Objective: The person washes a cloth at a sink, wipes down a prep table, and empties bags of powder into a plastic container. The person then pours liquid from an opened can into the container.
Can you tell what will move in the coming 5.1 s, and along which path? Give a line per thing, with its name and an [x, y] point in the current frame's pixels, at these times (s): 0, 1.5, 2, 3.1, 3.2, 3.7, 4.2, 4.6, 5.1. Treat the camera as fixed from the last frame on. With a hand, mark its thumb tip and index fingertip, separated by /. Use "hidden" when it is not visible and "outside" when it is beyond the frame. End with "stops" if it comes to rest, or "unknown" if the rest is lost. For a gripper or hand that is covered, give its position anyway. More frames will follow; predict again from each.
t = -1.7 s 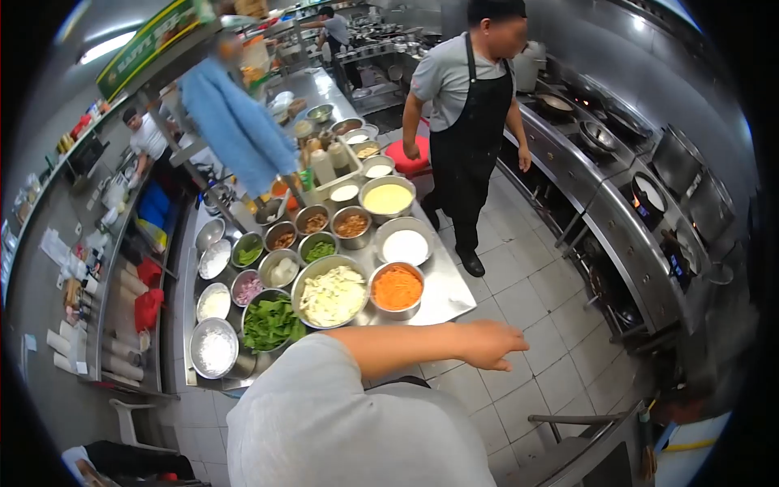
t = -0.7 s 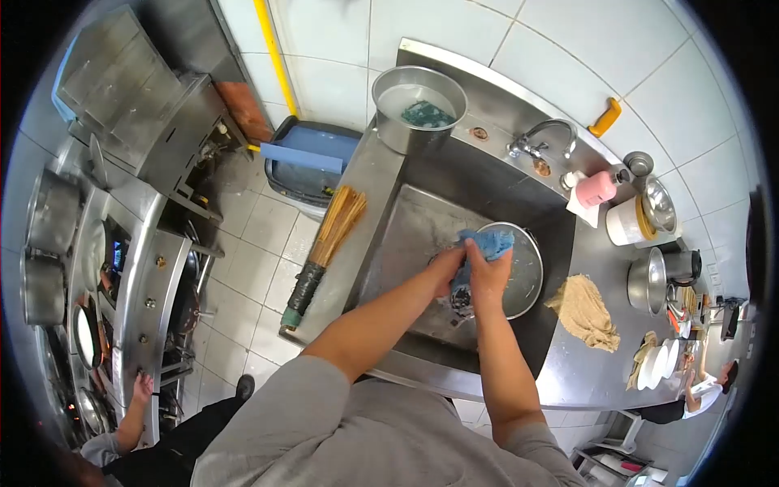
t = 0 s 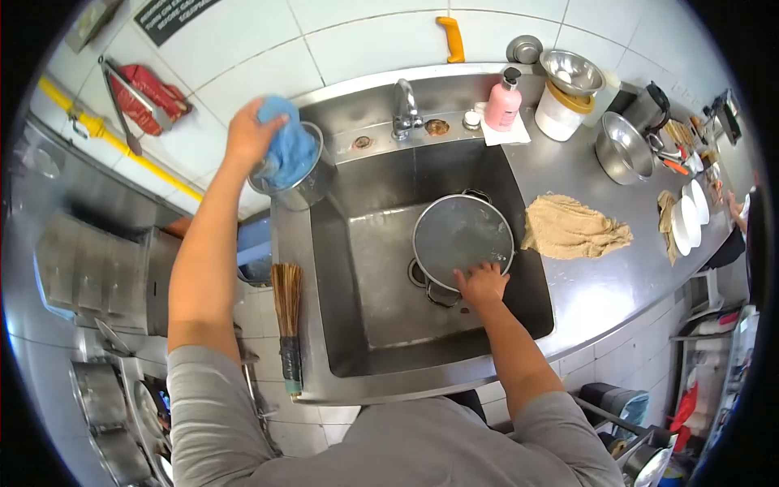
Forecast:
blue cleaning cloth: [287, 144] [454, 228] [452, 240] [441, 241] [436, 237] [440, 244] [444, 242] [438, 254] [448, 210]
left hand: [286, 116]/[277, 105] [448, 231]/[428, 222] [439, 229]/[451, 236] [428, 230]/[443, 236] [427, 230]/[443, 232] [427, 224]/[439, 234] [442, 232]/[453, 234] [431, 232]/[452, 239] [446, 182]/[451, 191]
right hand: [458, 270]/[472, 271] [459, 228]/[476, 224] [448, 220]/[457, 220] [438, 240]/[438, 244] [427, 245]/[427, 248] [457, 241]/[466, 239] [449, 229]/[456, 222] [435, 248]/[432, 244] [460, 201]/[464, 201]

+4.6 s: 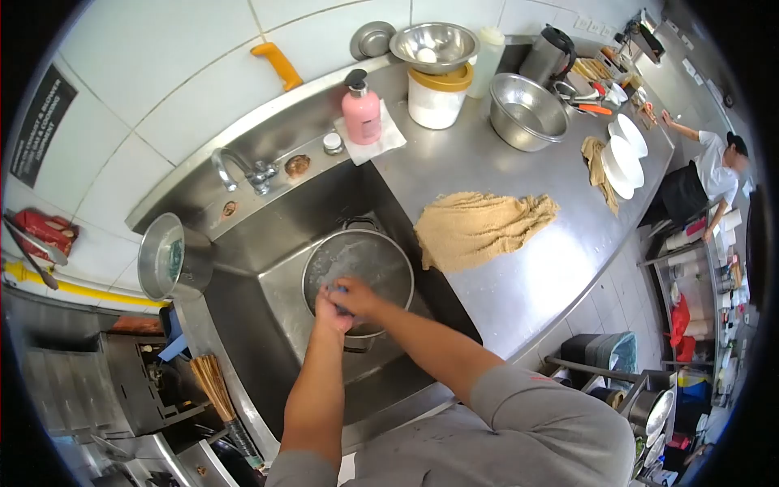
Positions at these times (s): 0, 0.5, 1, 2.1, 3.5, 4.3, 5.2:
blue cleaning cloth: [340, 298] [323, 263] [300, 249] [235, 227] [267, 208] [335, 380] [630, 301]
left hand: [325, 279]/[350, 277] [310, 235]/[322, 239] [280, 229]/[272, 217] [188, 232]/[208, 210] [256, 214]/[256, 199] [352, 368]/[364, 351] [533, 305]/[551, 264]
right hand: [333, 295]/[331, 290] [339, 242]/[345, 239] [265, 175]/[274, 164] [241, 206]/[239, 205] [289, 210]/[286, 179] [361, 378]/[338, 368] [621, 324]/[635, 303]

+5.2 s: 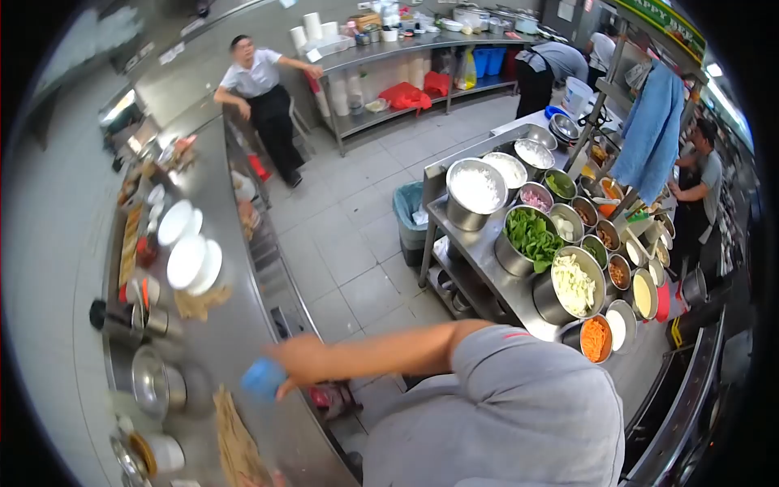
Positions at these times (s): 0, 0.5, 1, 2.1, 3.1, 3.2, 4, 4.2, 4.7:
blue cleaning cloth: [263, 379] [427, 132] [437, 132] hidden [518, 85] [522, 74] [587, 79] [591, 87] [609, 121]
left hand: [276, 472]/[240, 463] [251, 278]/[227, 272] [315, 136]/[316, 125] [377, 95]/[376, 96] [461, 82]/[457, 84] [481, 78]/[480, 79] [562, 87]/[567, 90] [581, 98]/[586, 101] [599, 131]/[606, 135]
right hand: [286, 393]/[273, 354] [429, 142]/[441, 130] [431, 131]/[448, 128] [415, 154]/[422, 167] [515, 81]/[515, 86] [525, 72]/[525, 75] [560, 71]/[566, 70] [567, 78]/[574, 76] [581, 88]/[586, 86]

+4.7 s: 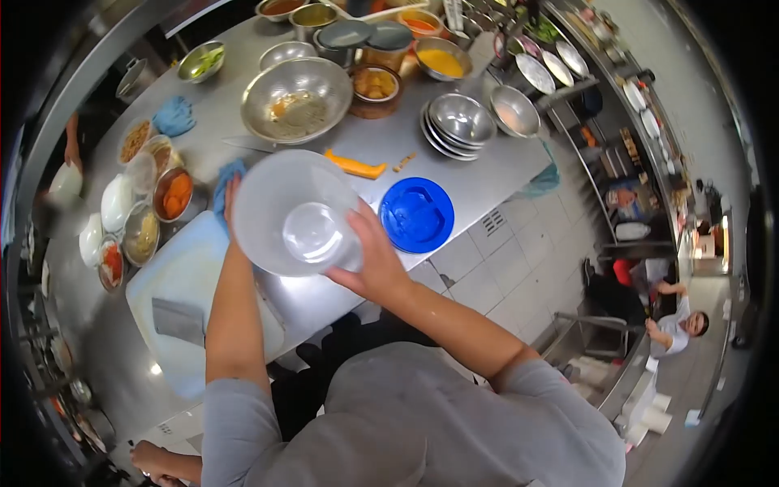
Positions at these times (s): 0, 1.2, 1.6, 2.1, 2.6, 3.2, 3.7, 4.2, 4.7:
blue cleaning cloth: [228, 186] [358, 195] [360, 254] [295, 329] [368, 275] [290, 303] [303, 304] stops
translucent plastic container: [299, 215] [267, 180] stops
round blue lid: [416, 214] [461, 212] [456, 212] [402, 215] [386, 248] [401, 232] [48, 140] hidden hidden
yellow-handled knife: [329, 157] [333, 135] stops
left hand: [266, 194]/[252, 175] [373, 151]/[360, 137] [396, 238]/[391, 228] [265, 312]/[267, 316] [387, 289]/[357, 276] [361, 327]/[343, 298] unknown
right hand: [327, 268]/[345, 209] [464, 247]/[451, 216] [463, 251]/[449, 216] [472, 188]/[436, 187] [448, 253]/[403, 210] [480, 212]/[427, 206] [480, 233]/[417, 236] [528, 267]/[494, 260] [529, 297]/[505, 287]

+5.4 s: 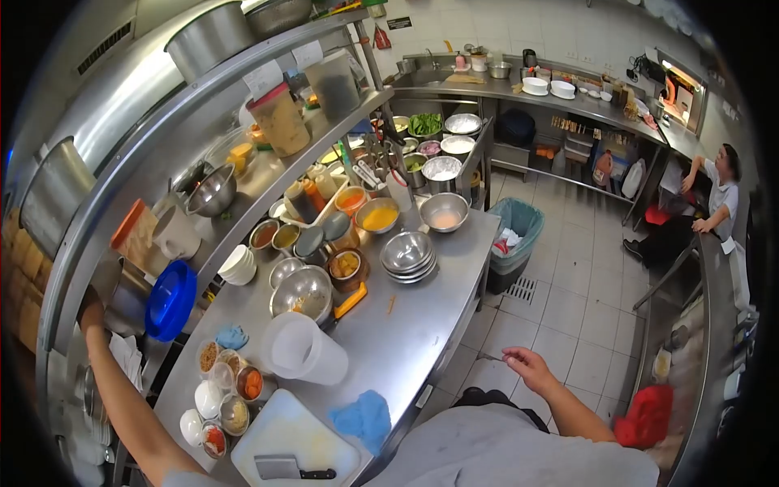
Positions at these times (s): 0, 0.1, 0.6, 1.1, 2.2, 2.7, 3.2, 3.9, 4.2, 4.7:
white paper towel: hidden hidden [477, 362] [447, 342] [457, 193] [431, 323] [482, 244] hidden hidden hidden
left hand: [90, 287]/[84, 286] [92, 291]/[87, 288] [456, 381]/[440, 370] [440, 350]/[452, 360] [430, 301]/[434, 266] [439, 301]/[428, 299] [485, 256]/[477, 256] [456, 340]/[443, 342] [429, 334]/[422, 335] [434, 317]/[423, 316]
right hand: [507, 359]/[503, 351] [505, 361]/[501, 352] [381, 414]/[377, 403] [488, 392]/[475, 394] [458, 197]/[426, 199] [437, 316]/[420, 318] [476, 228]/[471, 233] [505, 228]/[509, 218] [540, 307]/[537, 303] [527, 292]/[530, 291]

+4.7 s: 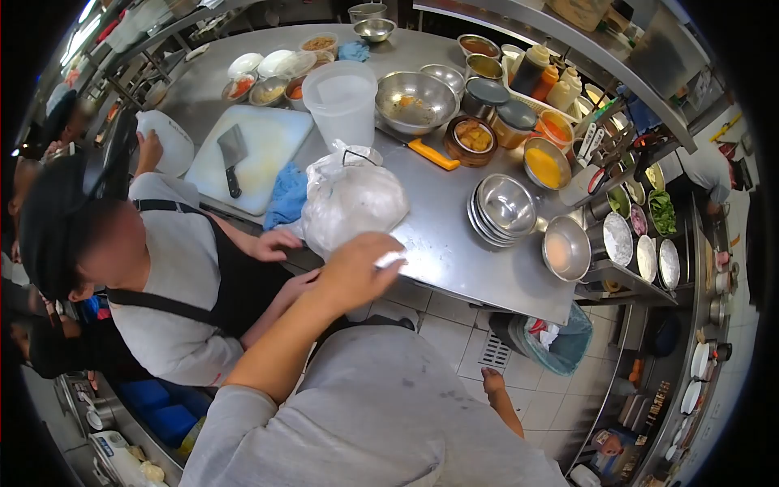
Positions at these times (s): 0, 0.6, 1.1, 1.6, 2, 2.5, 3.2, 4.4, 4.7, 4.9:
plastic bag of white powder: [354, 203] [362, 200] [375, 223] [384, 220] [378, 214] [361, 236] [379, 226] [368, 214] [368, 217] [380, 229]
left hand: [395, 257]/[395, 241] [348, 221]/[310, 174] [343, 222]/[316, 202] [381, 193]/[367, 184] [368, 149]/[368, 165] [368, 198]/[357, 210] [344, 203]/[350, 191] [364, 211]/[365, 218] [367, 201]/[367, 207] [374, 210]/[367, 219]
right hand: [481, 366]/[483, 368] [474, 362]/[475, 364] [471, 357]/[474, 356] [467, 368]/[472, 369] [433, 381]/[441, 383] [346, 248]/[372, 231] [415, 224]/[418, 220] [355, 220]/[364, 227] [362, 206]/[374, 216] [411, 222]/[413, 220]

